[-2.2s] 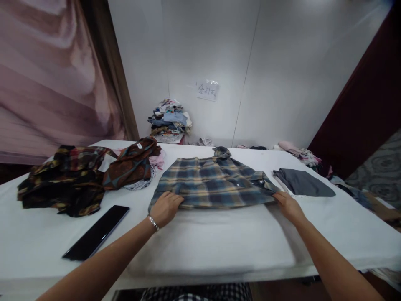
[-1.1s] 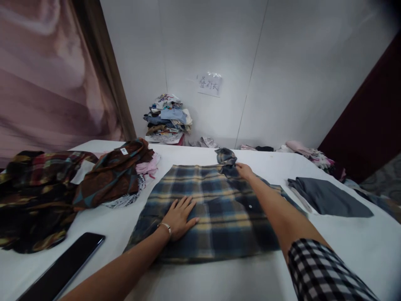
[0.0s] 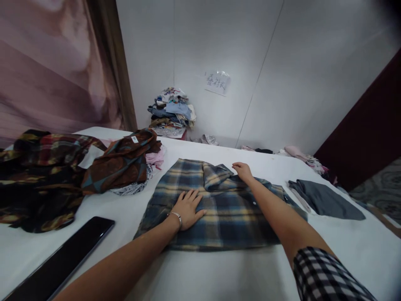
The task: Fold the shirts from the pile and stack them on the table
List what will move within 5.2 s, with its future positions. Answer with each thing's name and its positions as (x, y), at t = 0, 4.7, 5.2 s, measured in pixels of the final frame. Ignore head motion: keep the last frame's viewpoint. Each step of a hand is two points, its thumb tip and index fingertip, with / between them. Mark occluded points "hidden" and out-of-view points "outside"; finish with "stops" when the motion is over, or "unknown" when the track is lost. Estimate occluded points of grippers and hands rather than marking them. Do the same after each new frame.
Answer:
right hand: (234, 167)/(231, 166) (246, 199)/(243, 191) (255, 188)/(260, 180)

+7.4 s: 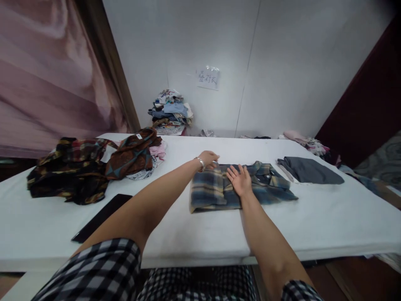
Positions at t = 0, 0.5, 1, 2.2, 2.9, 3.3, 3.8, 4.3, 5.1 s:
blue and yellow plaid shirt: (235, 188) (236, 186) (209, 191) (224, 187) (231, 184) (230, 184) (230, 184) (230, 186) (223, 190)
left hand: (218, 157)/(215, 160) (205, 174)/(202, 178) (173, 180)/(170, 182) (202, 168)/(200, 169) (208, 179)/(207, 182) (216, 175)/(214, 180) (217, 179)/(212, 177) (216, 173)/(211, 173) (203, 178)/(199, 177)
right hand: (245, 168)/(237, 161) (231, 168)/(229, 164) (222, 170)/(219, 167) unknown

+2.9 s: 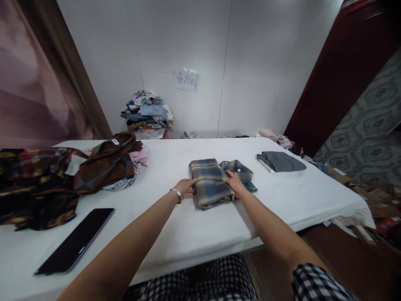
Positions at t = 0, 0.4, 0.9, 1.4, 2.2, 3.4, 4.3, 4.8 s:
blue and yellow plaid shirt: (219, 181) (218, 182) (219, 182) (218, 183) (212, 189) (215, 189) (213, 146) (206, 194)
left hand: (197, 180)/(196, 183) (205, 175)/(203, 180) (205, 179)/(200, 178) (204, 173)/(199, 174) (191, 180)/(187, 180) (210, 168)/(207, 169) (193, 141)/(190, 140) (184, 213)/(185, 209)
right hand: (223, 180)/(226, 170) (226, 182)/(232, 172) (228, 191)/(230, 176) (228, 192)/(227, 181) (235, 196)/(232, 187) (237, 200)/(238, 205) (241, 158)/(243, 156) (239, 215)/(231, 208)

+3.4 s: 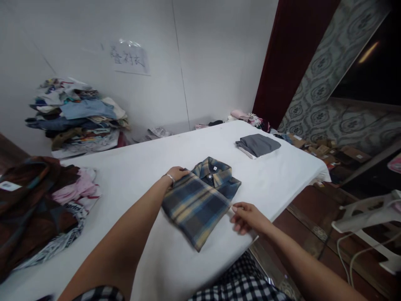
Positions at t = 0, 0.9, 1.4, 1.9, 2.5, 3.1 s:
blue and yellow plaid shirt: (202, 198) (188, 155) (194, 213) (194, 210) (195, 214) (194, 215)
left hand: (190, 172)/(186, 174) (156, 155)/(152, 153) (171, 253)/(171, 242) (169, 204)/(167, 197) (184, 203)/(181, 188) (176, 207)/(175, 193)
right hand: (229, 207)/(231, 209) (226, 162)/(227, 157) (235, 223)/(225, 218) (219, 196)/(216, 186) (203, 208)/(198, 188) (211, 201)/(206, 187)

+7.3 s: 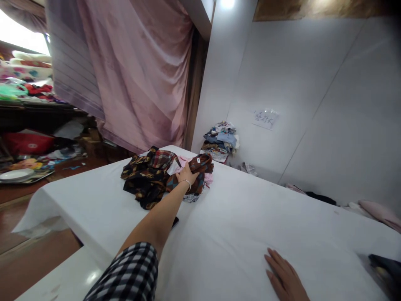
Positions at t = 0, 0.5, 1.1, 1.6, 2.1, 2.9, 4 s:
brown and teal patterned shirt: hidden (202, 169) (240, 226) (249, 232) (263, 219) (257, 225) (260, 238)
right hand: (268, 276)/(266, 257) (269, 272)/(264, 257) (320, 264)/(304, 250) (322, 268)/(320, 257) (328, 271)/(327, 256) (336, 266)/(336, 260) outside

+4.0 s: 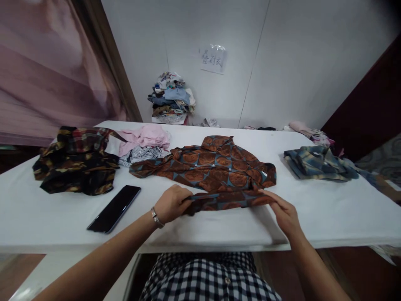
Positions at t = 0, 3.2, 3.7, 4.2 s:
brown and teal patterned shirt: (210, 173) (211, 185) (208, 179) (211, 178)
left hand: (190, 198)/(189, 203) (162, 189)/(165, 192) (170, 180)/(169, 183) (181, 174)/(177, 172)

